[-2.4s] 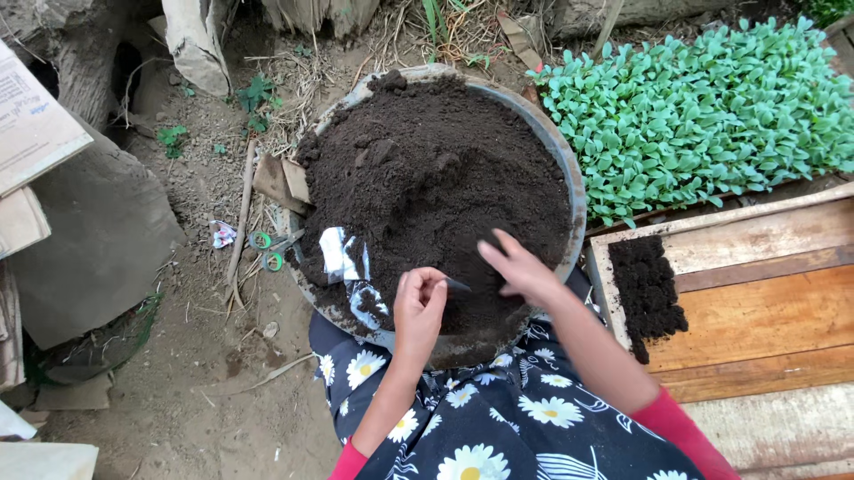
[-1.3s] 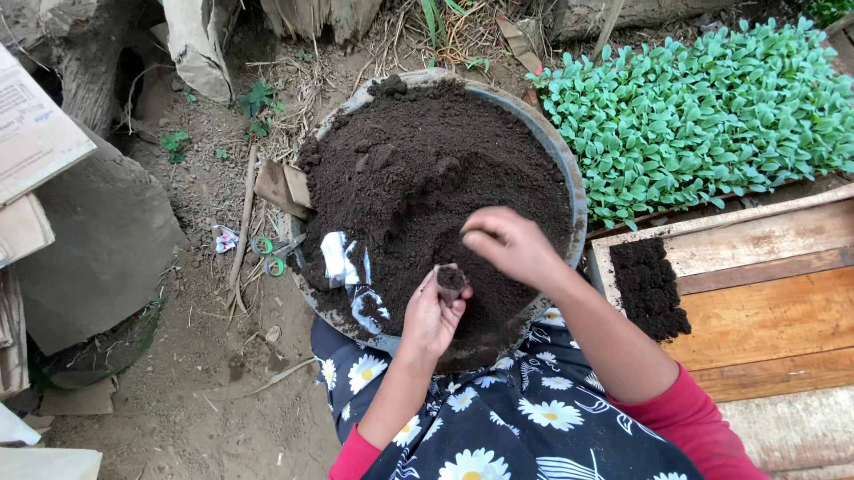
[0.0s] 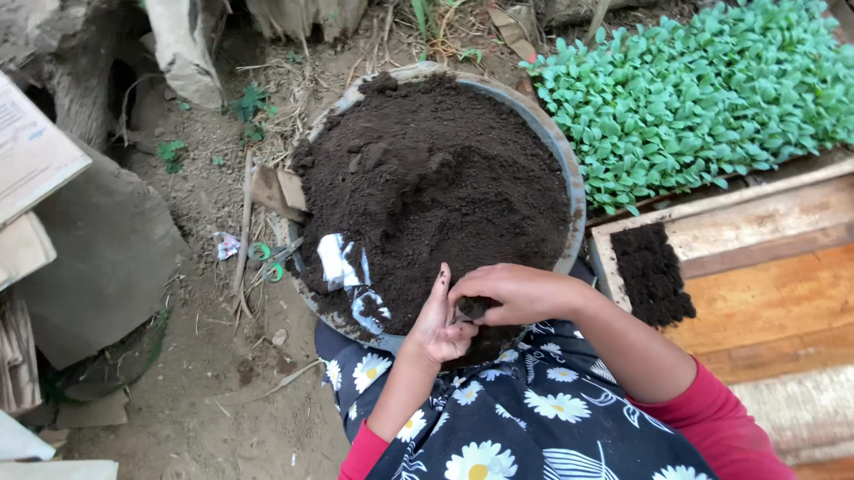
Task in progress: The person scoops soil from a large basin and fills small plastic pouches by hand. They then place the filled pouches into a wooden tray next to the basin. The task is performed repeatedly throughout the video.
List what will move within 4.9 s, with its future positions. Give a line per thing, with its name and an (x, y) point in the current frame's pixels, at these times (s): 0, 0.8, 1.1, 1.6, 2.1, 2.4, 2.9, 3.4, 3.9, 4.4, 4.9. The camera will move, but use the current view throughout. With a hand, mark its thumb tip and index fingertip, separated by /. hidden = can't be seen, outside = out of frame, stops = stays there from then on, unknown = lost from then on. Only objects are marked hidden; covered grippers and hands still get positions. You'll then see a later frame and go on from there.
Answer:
small clear plastic pouch: (472, 308) (711, 327) (666, 340) (660, 334) hidden hidden hidden hidden hidden hidden hidden
small clear plastic pouch: hidden hidden hidden hidden hidden (369, 304) (355, 288) (427, 290) (449, 300) (450, 312) (432, 273)
left hand: (443, 259)/(480, 297) (346, 292)/(336, 288) (353, 297)/(333, 296) (339, 297)/(335, 291) (357, 301)/(345, 292) (355, 305)/(351, 303) (336, 295)/(341, 283) (422, 288)/(426, 285) (443, 285)/(450, 310) (442, 293)/(448, 293) (433, 281)/(439, 275)
right hand: (476, 321)/(448, 303) (695, 330)/(695, 333) (662, 349)/(666, 328) (679, 330)/(672, 327) (512, 232)/(508, 216) (406, 319)/(393, 297) (453, 264)/(457, 255) (439, 282)/(439, 277) (452, 285)/(455, 288) (466, 274)/(452, 267) (474, 220)/(462, 235)

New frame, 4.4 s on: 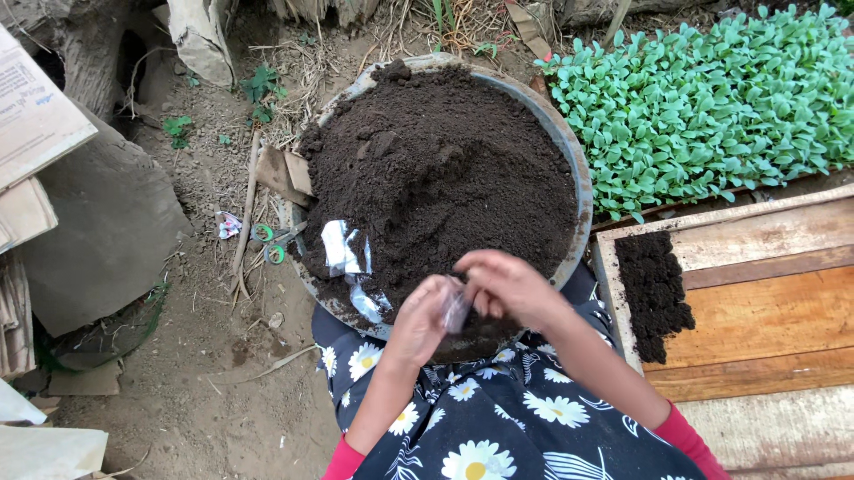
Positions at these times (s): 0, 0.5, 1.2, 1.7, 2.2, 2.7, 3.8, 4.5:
small clear plastic pouch: (455, 309) (439, 269) (458, 283) (439, 273) (437, 273) (427, 270) (438, 275) (476, 292)
left hand: (448, 289)/(454, 289) (440, 277)/(447, 271) (482, 296)/(475, 293) (426, 254)/(445, 253) (422, 251)/(439, 259) (405, 252)/(433, 259) (419, 251)/(431, 261) (449, 268)/(472, 277)
right hand: (474, 272)/(460, 264) (483, 218)/(470, 233) (468, 273)/(463, 265) (458, 250)/(462, 224) (476, 269)/(439, 278) (457, 305)/(451, 235) (453, 277)/(436, 247) (479, 309)/(465, 288)

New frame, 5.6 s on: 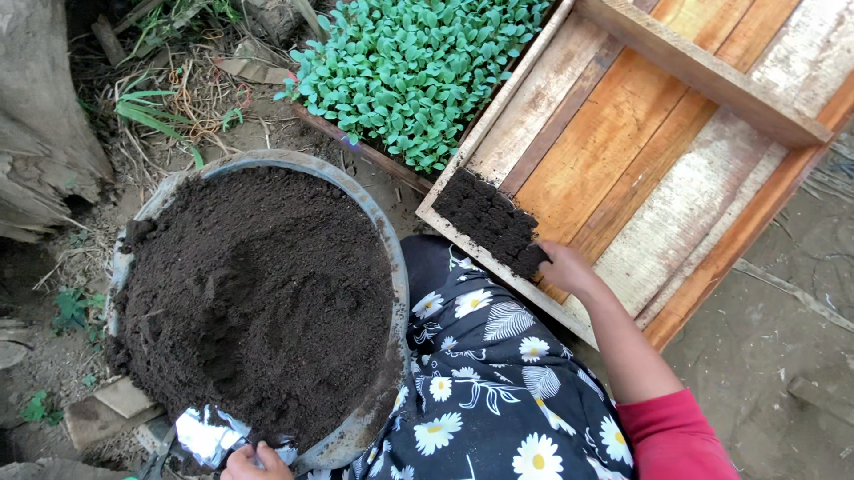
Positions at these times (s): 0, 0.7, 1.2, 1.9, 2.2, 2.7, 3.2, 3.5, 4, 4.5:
small clear plastic pouch: hidden hidden (257, 414) (266, 375) (265, 387) (273, 380) (286, 387) (279, 393) (308, 386) (251, 394)
small clear plastic pouch: hidden hidden (273, 395) (279, 360) (240, 397) stops
right hand: (543, 263)/(534, 245) (498, 225)/(492, 216) (279, 357)/(266, 346) (272, 355)/(277, 364) (270, 366)/(261, 372) (283, 360)/(292, 368) (291, 371)/(282, 372) (289, 379)/(282, 372) (267, 348)/(268, 358) (301, 348)/(292, 321)

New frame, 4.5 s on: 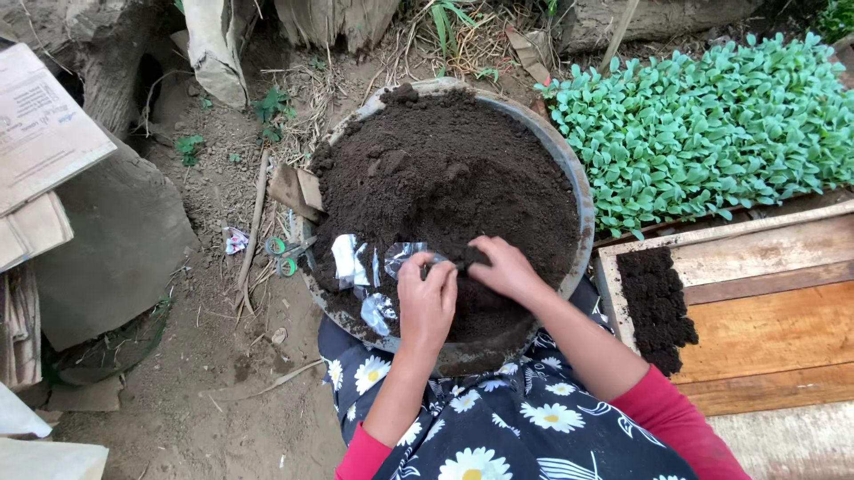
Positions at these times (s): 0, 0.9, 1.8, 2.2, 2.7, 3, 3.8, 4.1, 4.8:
small clear plastic pouch: (440, 265) (463, 280) (454, 279) (461, 283) (449, 277) (440, 275) (444, 282) (452, 281) (572, 313)
left hand: (452, 270)/(450, 266) (452, 269)/(451, 256) (441, 265)/(454, 261) (453, 277)/(462, 268) (438, 265)/(448, 258) (432, 263)/(447, 264) (434, 255)/(447, 261) (443, 258)/(459, 261) (411, 275)/(419, 264)
right hand: (465, 267)/(468, 243) (470, 268)/(467, 260) (472, 275)/(472, 264) (472, 275)/(472, 282) (493, 262)/(493, 249) (472, 283)/(469, 254) (461, 278)/(447, 248) (460, 281)/(453, 262) (576, 329)/(558, 300)

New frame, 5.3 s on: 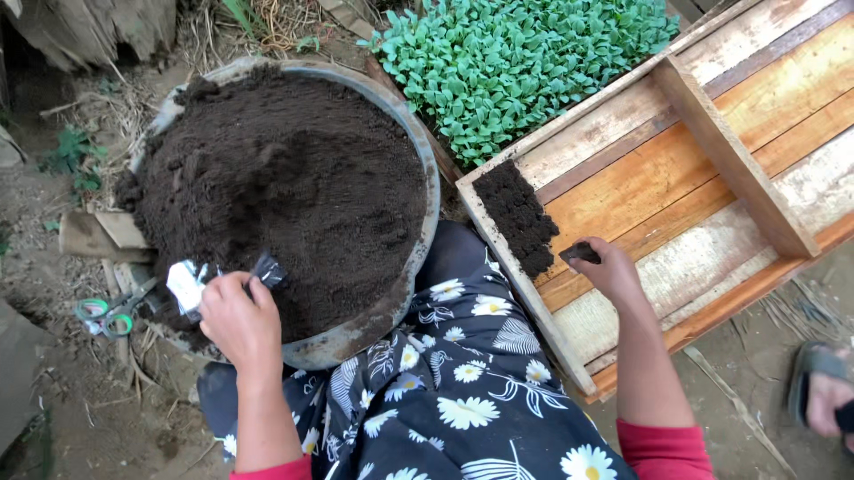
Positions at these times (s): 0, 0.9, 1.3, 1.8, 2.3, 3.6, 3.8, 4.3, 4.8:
small clear plastic pouch: (578, 253) (556, 253) hidden hidden hidden hidden hidden hidden hidden
small clear plastic pouch: (267, 272) (281, 285) (312, 274) (319, 262) (328, 268) (314, 285) (319, 275) (320, 261) (329, 254)
left hand: (259, 286)/(249, 284) (274, 287)/(275, 284) (298, 276)/(293, 262) (297, 273)/(290, 254) (294, 271)/(304, 264) (280, 283)/(278, 280) (289, 284)/(285, 283) (322, 272)/(318, 273) (322, 267)/(317, 262)
right hand: (565, 270)/(572, 248) (571, 261)/(562, 238) (483, 206)/(476, 185) (321, 266)/(319, 250) (324, 266)/(323, 263) (371, 245)/(375, 250) (325, 228)/(333, 236) (307, 189)/(303, 201) (321, 254)/(314, 246)

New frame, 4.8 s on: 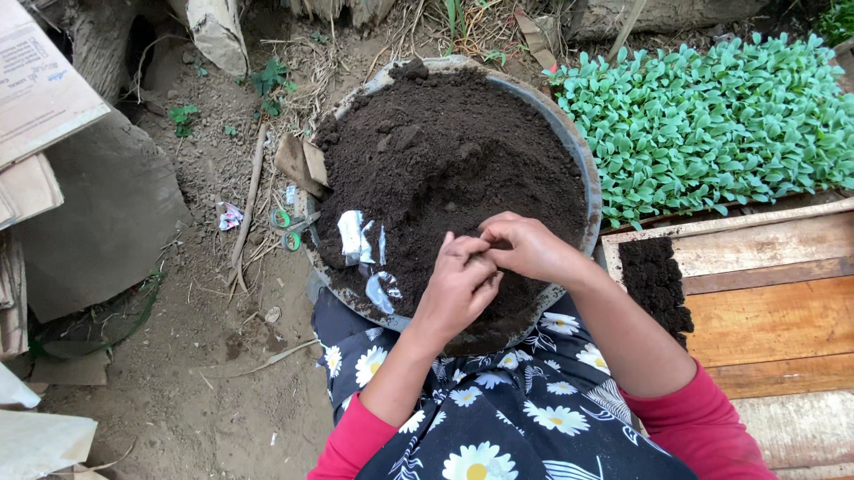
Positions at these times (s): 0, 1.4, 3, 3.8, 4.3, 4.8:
small clear plastic pouch: (480, 256) (464, 265) (735, 371) (672, 349) hidden hidden
small clear plastic pouch: hidden hidden hidden hidden (391, 293) (432, 272)
left hand: (493, 270)/(489, 263) (447, 243)/(469, 250) unknown
right hand: (487, 255)/(482, 246) (473, 265)/(462, 250) (713, 373)/(723, 361) (678, 356)/(684, 335) (678, 303)/(676, 281) (463, 235)/(457, 229)

